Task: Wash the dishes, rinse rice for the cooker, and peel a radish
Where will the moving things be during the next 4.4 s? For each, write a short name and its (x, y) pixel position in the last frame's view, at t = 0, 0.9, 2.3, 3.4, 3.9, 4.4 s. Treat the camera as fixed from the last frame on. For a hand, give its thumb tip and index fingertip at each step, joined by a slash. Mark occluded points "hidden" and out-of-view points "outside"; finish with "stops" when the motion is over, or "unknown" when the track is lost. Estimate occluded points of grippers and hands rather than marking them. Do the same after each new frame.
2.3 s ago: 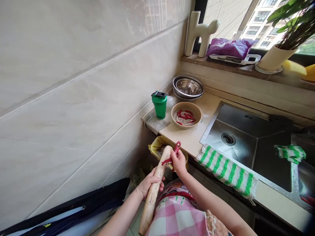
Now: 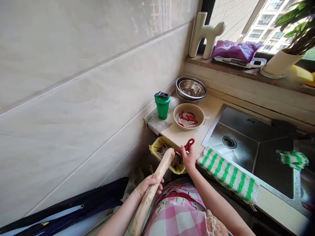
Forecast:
red vegetable peeler: (185, 148) (180, 146) (177, 153) (184, 144) (180, 148) (178, 148)
left hand: (159, 181)/(162, 178) (152, 189)/(158, 184) (157, 194)/(158, 171) (153, 194)/(158, 169) (158, 181)/(158, 162) (161, 179)/(158, 161)
right hand: (181, 147)/(183, 149) (177, 147)/(180, 149) (178, 148)/(179, 151) (181, 143)/(183, 145) (176, 148)/(177, 149) (174, 148)/(176, 150)

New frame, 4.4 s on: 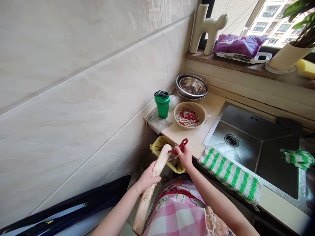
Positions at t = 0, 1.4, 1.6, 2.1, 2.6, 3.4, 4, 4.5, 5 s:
long pale radish: (151, 185) (147, 190) (149, 189) (148, 189) (149, 186) (151, 189) (149, 190) (150, 188) (153, 200)
red vegetable peeler: (179, 147) (182, 147) (176, 150) (177, 149) (185, 146) (180, 147) (177, 152) (184, 154) (171, 158)
left hand: (162, 179)/(159, 161) (154, 188)/(159, 165) (157, 186)/(160, 163) (152, 192)/(156, 168) (151, 192)/(154, 171) (154, 192)/(161, 178) (156, 178)/(160, 177) (157, 175)/(161, 171) (164, 181)/(167, 170)
right hand: (175, 147)/(177, 149) (180, 143)/(181, 147) (175, 146)/(176, 149) (178, 143)/(179, 146) (183, 141)/(185, 145) (180, 143)/(181, 146) (175, 155)/(177, 155) (182, 148)/(183, 152) (171, 152)/(172, 154)

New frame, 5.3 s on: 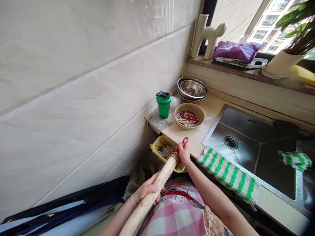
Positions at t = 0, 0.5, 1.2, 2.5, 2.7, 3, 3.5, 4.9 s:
long pale radish: (152, 195) (151, 190) (150, 185) (145, 188) (152, 183) (157, 177) (161, 174) (162, 178)
red vegetable peeler: (180, 147) (177, 151) (185, 146) (182, 154) (184, 155) (184, 156) (186, 155) (180, 145)
left hand: (158, 188)/(163, 171) (161, 177)/(166, 170) (149, 192)/(157, 174) (152, 177)/(160, 172) (158, 171)/(163, 164) (165, 164)/(168, 155) (168, 163)/(170, 153) (175, 167)/(173, 154)
right hand: (179, 143)/(179, 146) (178, 145)/(177, 149) (185, 141)/(184, 144) (182, 150)/(182, 151) (185, 150)/(186, 154) (187, 152)/(187, 155) (188, 153)/(187, 152) (179, 139)/(179, 141)

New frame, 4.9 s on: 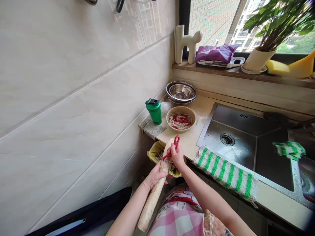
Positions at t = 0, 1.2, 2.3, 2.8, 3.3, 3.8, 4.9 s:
long pale radish: (157, 186) (155, 188) (151, 189) (155, 191) (153, 195) stops
red vegetable peeler: (172, 149) (173, 150) (173, 151) (174, 148) (177, 147) hidden (179, 148)
left hand: (169, 173)/(168, 160) (165, 185)/(164, 171) (161, 174)/(161, 167) (163, 185)/(164, 168) (156, 202)/(159, 182) (159, 201)/(163, 182) (160, 202)/(158, 175)
right hand: (171, 143)/(172, 146) (174, 143)/(175, 145) (174, 145)/(173, 149) (174, 141)/(175, 146) (178, 140)/(178, 144) unknown

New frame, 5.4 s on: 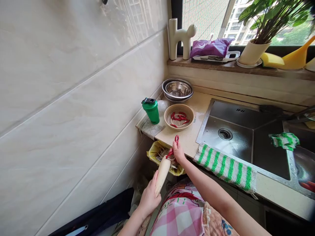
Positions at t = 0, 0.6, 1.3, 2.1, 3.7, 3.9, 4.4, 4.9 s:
long pale radish: (154, 195) (155, 188) (158, 171) (158, 172) (171, 157) (164, 166) (149, 191) (154, 195)
red vegetable peeler: (173, 147) (175, 144) (176, 153) (175, 156) (182, 160) (181, 166) (174, 153) (162, 169)
left hand: (157, 197)/(157, 171) (157, 192)/(156, 171) (164, 162)/(160, 152) (165, 162)/(161, 153) unknown
right hand: (173, 141)/(174, 144) (173, 143)/(173, 144) (177, 149)/(177, 150) (177, 155)/(177, 154) (181, 171)/(175, 158) (183, 174)/(172, 163) (172, 145)/(173, 148) (161, 151)/(162, 159)

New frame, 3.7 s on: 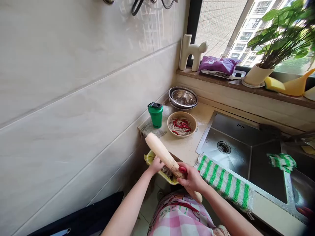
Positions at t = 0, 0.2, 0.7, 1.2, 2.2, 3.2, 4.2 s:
long pale radish: (171, 164) (163, 173) (145, 197) (150, 203) (134, 210) (148, 192) (151, 195)
red vegetable peeler: (182, 169) (181, 175) (176, 160) (161, 176) (180, 154) (172, 163) (171, 156)
right hand: (180, 180)/(175, 166) (182, 183)/(172, 171) (174, 152)/(174, 155) (162, 157)/(162, 165) (180, 145)/(179, 151) (171, 158)/(170, 160) (177, 143)/(174, 148)

